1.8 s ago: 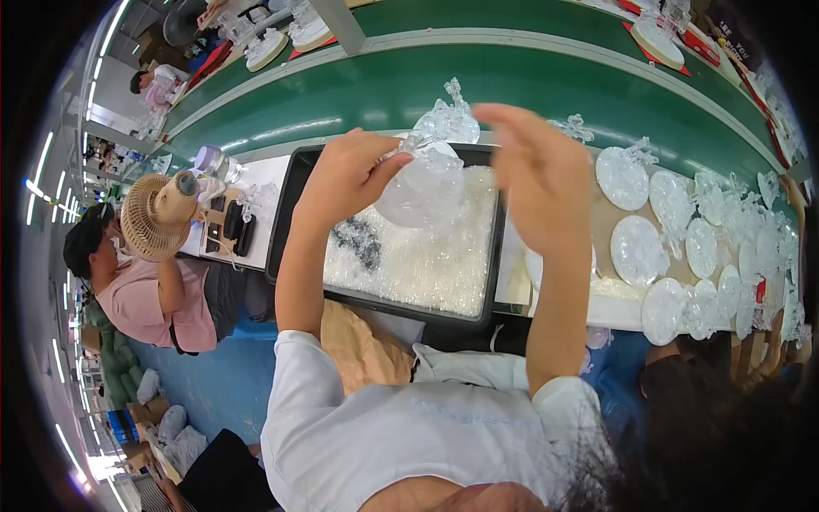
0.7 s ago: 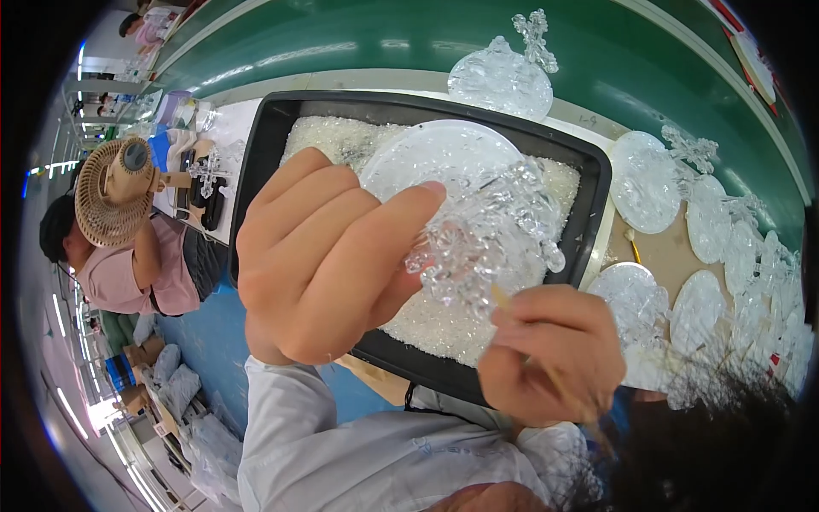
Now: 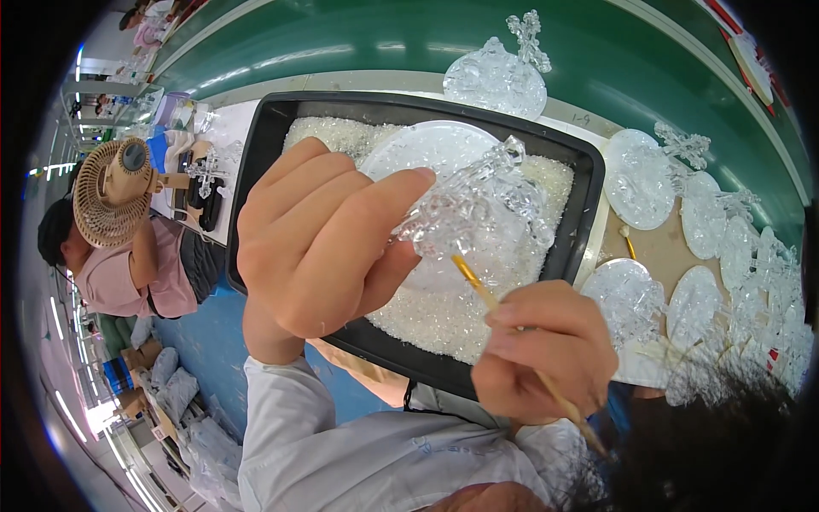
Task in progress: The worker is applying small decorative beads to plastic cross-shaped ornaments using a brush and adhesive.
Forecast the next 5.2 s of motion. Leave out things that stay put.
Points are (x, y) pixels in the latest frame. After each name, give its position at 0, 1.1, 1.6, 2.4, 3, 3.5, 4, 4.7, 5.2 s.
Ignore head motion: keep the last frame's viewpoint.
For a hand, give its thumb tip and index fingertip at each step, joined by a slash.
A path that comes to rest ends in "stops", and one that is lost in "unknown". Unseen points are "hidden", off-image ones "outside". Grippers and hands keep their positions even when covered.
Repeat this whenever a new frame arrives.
wooden-handled brush with gold ferrule: (531, 357) (546, 348) (548, 333) (590, 334) (582, 324) (592, 340) (539, 364) (541, 371) (569, 366)
clear cross ornament on round base: (454, 205) (452, 210) (457, 217) (449, 224) (433, 228) (435, 233) (428, 228) (429, 235) (423, 232)
left hand: (435, 212)/(395, 172) (418, 211)/(406, 172) (420, 222)/(413, 180) (408, 195)/(362, 177) (344, 179)/(325, 161) (398, 232)/(371, 170) (391, 201)/(335, 184) (387, 199)/(336, 181) (327, 182)/(305, 159)
right hand: (500, 330)/(510, 331) (501, 337)/(519, 335) (522, 299)/(531, 305) (569, 318)/(588, 324) (538, 297)/(555, 301) (559, 319)/(570, 322) (517, 348)/(530, 355) (507, 368)/(526, 369) (531, 385)/(557, 361)

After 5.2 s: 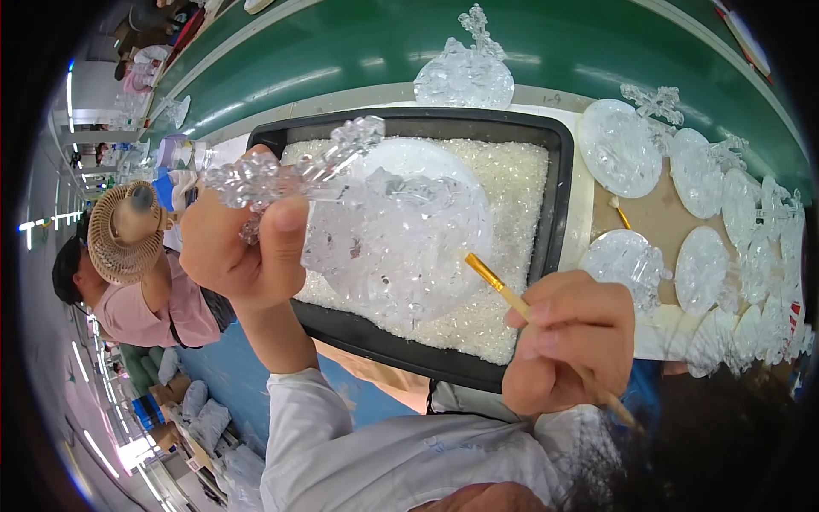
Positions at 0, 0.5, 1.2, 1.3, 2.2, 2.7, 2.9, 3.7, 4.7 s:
wooden-handled brush with gold ferrule: (550, 338) (556, 342) (539, 352) (538, 356) (553, 331) (474, 370) (464, 361) (484, 400) (550, 375)
clear cross ornament on round base: (390, 227) (384, 224) (400, 219) (400, 218) (441, 198) (483, 182) (492, 178) (480, 191) (450, 194)
left hand: (298, 194)/(282, 179) (284, 196)/(281, 171) (304, 185)/(281, 180) (303, 184)/(280, 181) (333, 167)/(314, 188) (332, 153)/(312, 198) (327, 159)/(306, 209) (333, 172)/(314, 216) (345, 197)/(318, 198)
right hand: (513, 360)/(538, 334) (513, 375)/(544, 337) (506, 381)/(529, 351) (502, 377)/(523, 357) (519, 362)/(514, 325) (459, 397)/(471, 367) (446, 353)/(455, 337) (456, 407)/(457, 389) (534, 408)/(552, 389)

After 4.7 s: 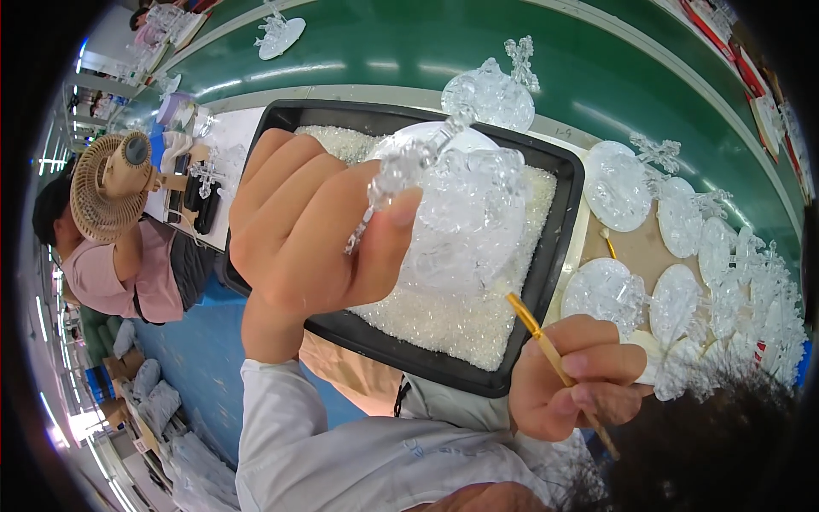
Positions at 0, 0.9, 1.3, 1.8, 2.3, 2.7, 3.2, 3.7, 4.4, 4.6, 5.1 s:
wooden-handled brush with gold ferrule: (563, 371) (574, 99) (564, 53) (512, 57) (528, 51) (529, 189) (491, 226) (460, 255) (485, 183) (495, 175) (384, 179)
clear cross ornament on round base: (454, 202) outside outside hidden hidden hidden hidden hidden hidden hidden hidden
clear cross ornament on round base: (279, 36) (279, 36) (279, 36) (358, 11) outside (293, 178) (314, 241) (335, 235) (369, 242) (348, 235) (344, 238)
clear cross ornament on round base: (489, 95) (489, 95) (489, 95) (526, 119) (528, 111) stops
left hand: (401, 179)/(375, 173) outside outside outside outside (255, 176)/(267, 163) (283, 244)/(285, 204) (322, 197)/(325, 173) (369, 189)/(372, 188) (307, 187)/(324, 177) (305, 177)/(312, 167)
right hand: (547, 401)/(564, 384) (731, 278)/(720, 264) (562, 67)/(565, 63) (535, 76)/(526, 71) (533, 70)/(545, 60) (525, 201)/(522, 197) (475, 264)/(476, 261) (458, 281)/(459, 278) (482, 209)/(478, 203) (455, 197)/(459, 183) (354, 199)/(400, 204)

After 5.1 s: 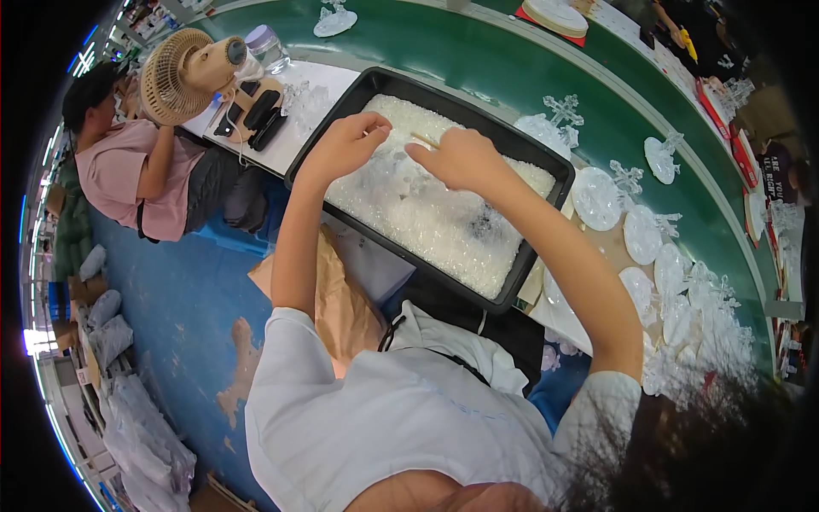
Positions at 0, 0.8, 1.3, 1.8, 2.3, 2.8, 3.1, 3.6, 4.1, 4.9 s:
wooden-handled brush with gold ferrule: (442, 148) (489, 211) (469, 165) (456, 158) (466, 191) (474, 187) (468, 191) (471, 185) (500, 62) (509, 109)
clear cross ornament on round base: (407, 177) (434, 145) (429, 144) (410, 146) (429, 148) (429, 137) (427, 140) (437, 134) (486, 68) (470, 90)
clear cross ornament on round base: (335, 20) (335, 20) (335, 20) (335, 20) (335, 20) (335, 20) (335, 20) (335, 20) (419, 31) (524, 66)
left hand: (383, 129)/(385, 126) (407, 106)/(429, 115) (371, 97)/(408, 93) (314, 96)/(382, 74) (401, 92)/(418, 62) (379, 93)/(390, 37) (355, 75)/(371, 38) (402, 135)/(419, 83) (433, 87)/(439, 81) (433, 120)/(427, 119)
right hand: (418, 155)/(445, 170) (469, 182)/(475, 157) (468, 167)/(477, 177) (449, 168)/(455, 185) (468, 180)/(472, 156) (487, 175)/(491, 141) (486, 175)/(485, 136) (485, 173)/(484, 143) (511, 73)/(513, 73) (534, 44)/(532, 39)

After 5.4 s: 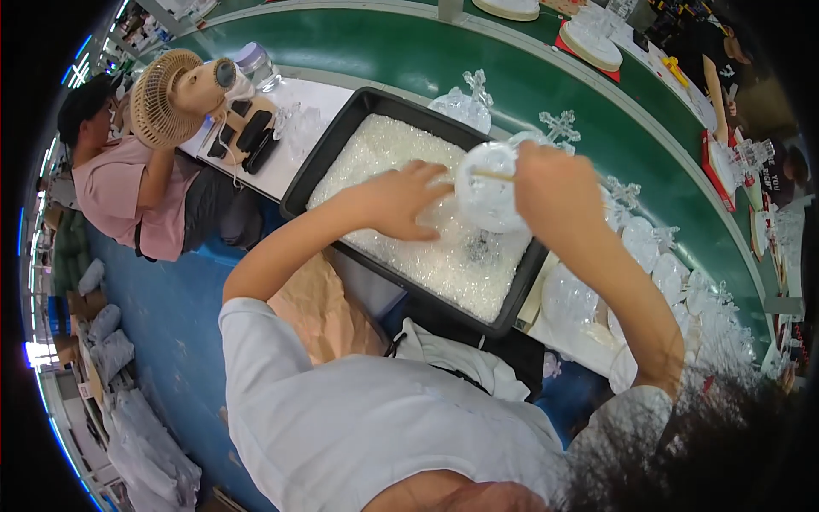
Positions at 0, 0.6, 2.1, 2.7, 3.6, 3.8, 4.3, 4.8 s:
wooden-handled brush with gold ferrule: (512, 178) hidden (484, 259) (453, 290) (522, 268) (518, 281) (522, 272) (525, 277)
clear cross ornament on round base: (493, 187) (492, 233) (444, 198) (428, 178) (469, 193) (458, 203) (458, 211) (490, 214)
left hand: (429, 241)/(456, 194) (416, 238)/(432, 180) (398, 136)/(417, 125) (384, 145)/(415, 145) (410, 195)/(462, 152) (401, 137)/(434, 128) (412, 185)/(449, 148) (484, 230)/(495, 186)
right hand: (527, 161)/(535, 158) (509, 212)/(503, 172) (477, 219)/(474, 203) (463, 230)/(478, 250) (511, 229)/(528, 261) (510, 237)/(526, 267) (505, 238)/(521, 270) (514, 211)/(513, 160)

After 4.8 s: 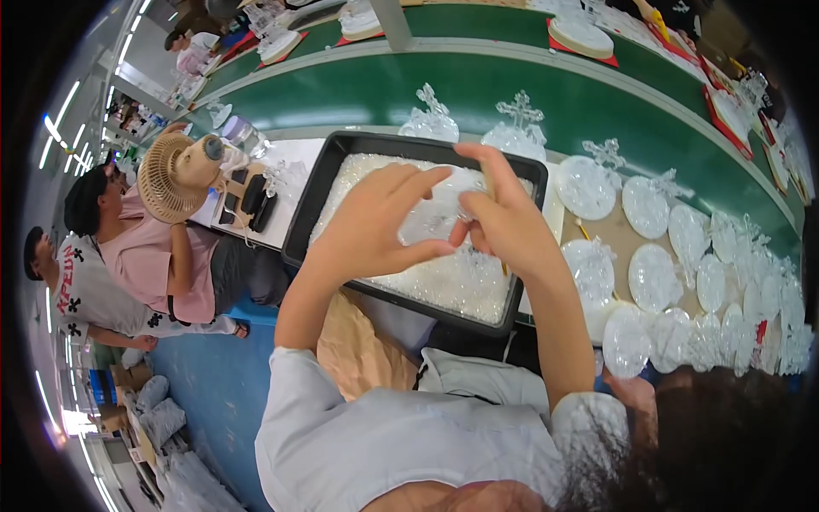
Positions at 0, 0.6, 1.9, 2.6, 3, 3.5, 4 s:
wooden-handled brush with gold ferrule: (504, 262) hidden (482, 255) (524, 243) (500, 243) (497, 249) (488, 244)
clear cross ornament on round base: (444, 209) (464, 191) (425, 158) (428, 185) (426, 191) (429, 198) (430, 199)
left hand: (443, 225)/(439, 180) (422, 188)/(419, 169) (336, 138)/(331, 133) (394, 198)/(391, 186) (392, 233)/(399, 209) (394, 243)/(396, 215) (392, 236)/(400, 208)
right hand: (469, 199)/(458, 153) (420, 161)/(428, 125) (480, 231)/(477, 212) (519, 243)/(530, 233) (486, 248)/(497, 235) (482, 248)/(482, 235) (472, 248)/(471, 229)

